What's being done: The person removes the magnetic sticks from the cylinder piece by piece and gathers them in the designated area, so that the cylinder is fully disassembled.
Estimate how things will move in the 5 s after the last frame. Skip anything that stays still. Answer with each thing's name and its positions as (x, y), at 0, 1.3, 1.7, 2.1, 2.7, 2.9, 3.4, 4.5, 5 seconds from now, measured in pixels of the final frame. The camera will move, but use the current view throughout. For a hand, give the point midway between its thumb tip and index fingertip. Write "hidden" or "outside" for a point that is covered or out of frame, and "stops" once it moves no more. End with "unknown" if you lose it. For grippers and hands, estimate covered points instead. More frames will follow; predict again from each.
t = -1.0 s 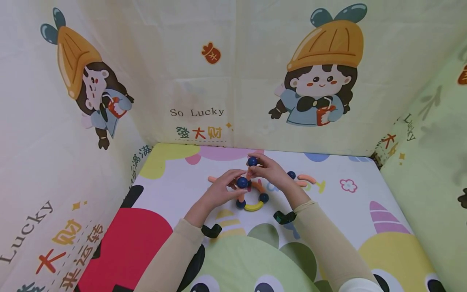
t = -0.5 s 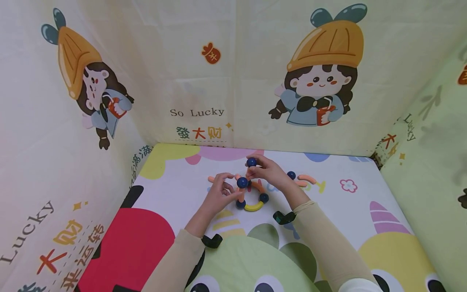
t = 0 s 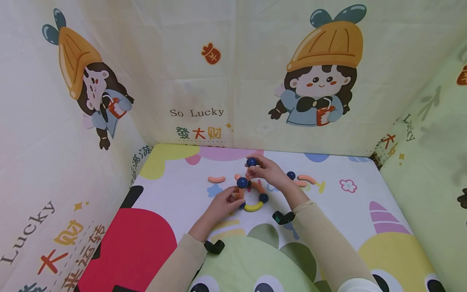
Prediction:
dark blue magnetic ball: (251, 162) (282, 161) (303, 167) (302, 169) (300, 173) (299, 173) hidden (299, 173) (299, 173)
right hand: (248, 163) (281, 160) (303, 166) (303, 168) (300, 172) (300, 172) (292, 165) (247, 173) (246, 173)

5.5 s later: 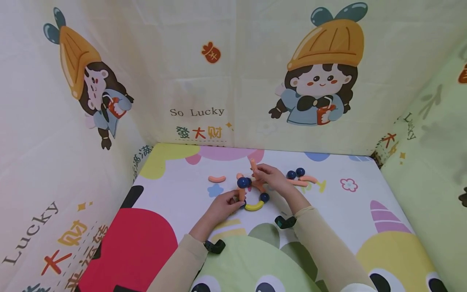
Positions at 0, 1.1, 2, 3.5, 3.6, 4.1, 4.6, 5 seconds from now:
straight pink magnetic stick: (254, 166) (289, 176) (296, 188) hidden (298, 189) stops
right hand: (254, 171) (291, 177) (300, 187) (278, 188) (273, 190) (254, 193) (241, 196) (240, 198)

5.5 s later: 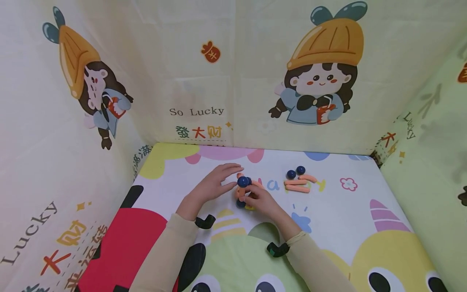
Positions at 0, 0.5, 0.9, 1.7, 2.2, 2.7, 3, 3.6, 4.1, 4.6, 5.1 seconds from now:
curved pink magnetic stick: (239, 175) (238, 175) (238, 176) (224, 185) (218, 190) (216, 186) stops
left hand: (239, 179) (241, 181) (240, 179) (223, 184) (215, 186) (210, 182) (210, 182) (211, 183) (217, 181) (240, 180) (246, 182)

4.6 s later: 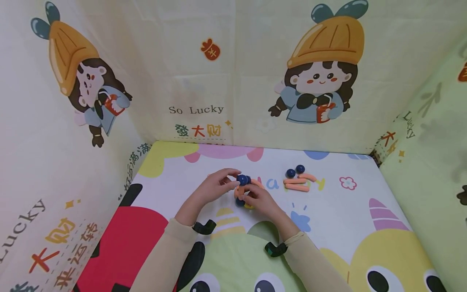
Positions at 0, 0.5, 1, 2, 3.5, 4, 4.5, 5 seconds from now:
dark blue magnetic ball: (242, 179) (242, 179) (241, 179) (240, 175) (215, 171) stops
left hand: (240, 179) (245, 180) (245, 179) (243, 174) (216, 171) (219, 168) (236, 183) (243, 197)
right hand: (240, 196) (239, 195) (239, 195) (239, 196) (239, 196) (239, 196) (252, 188) (261, 191)

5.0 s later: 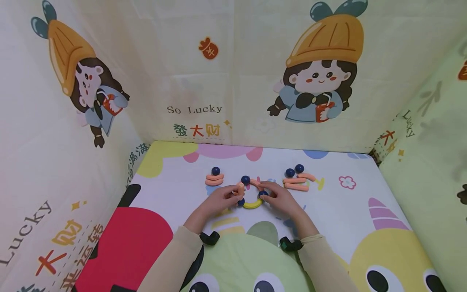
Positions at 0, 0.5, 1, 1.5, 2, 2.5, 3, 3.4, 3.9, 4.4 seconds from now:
straight pink magnetic stick: (241, 191) (240, 191) (238, 190) (229, 186) (219, 188) (214, 189) (214, 188) (214, 188) (217, 187) (213, 187)
left hand: (243, 197) (241, 197) (240, 196) (230, 192) (219, 187) (213, 190) (213, 188) (213, 188) (218, 188) (240, 201)

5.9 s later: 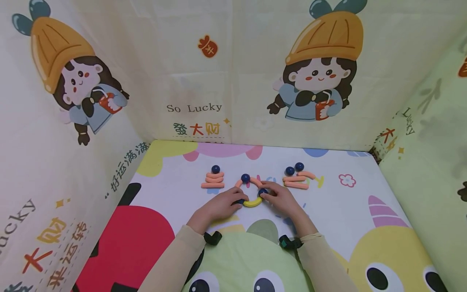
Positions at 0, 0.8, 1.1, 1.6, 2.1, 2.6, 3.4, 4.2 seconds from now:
curved yellow magnetic stick: (252, 204) (257, 207) (257, 207) (256, 207) (257, 209) (257, 208) (291, 195) (293, 193)
right hand: (260, 192) (260, 191) (262, 192) (259, 205) (258, 209) (258, 209) (293, 197) (295, 191)

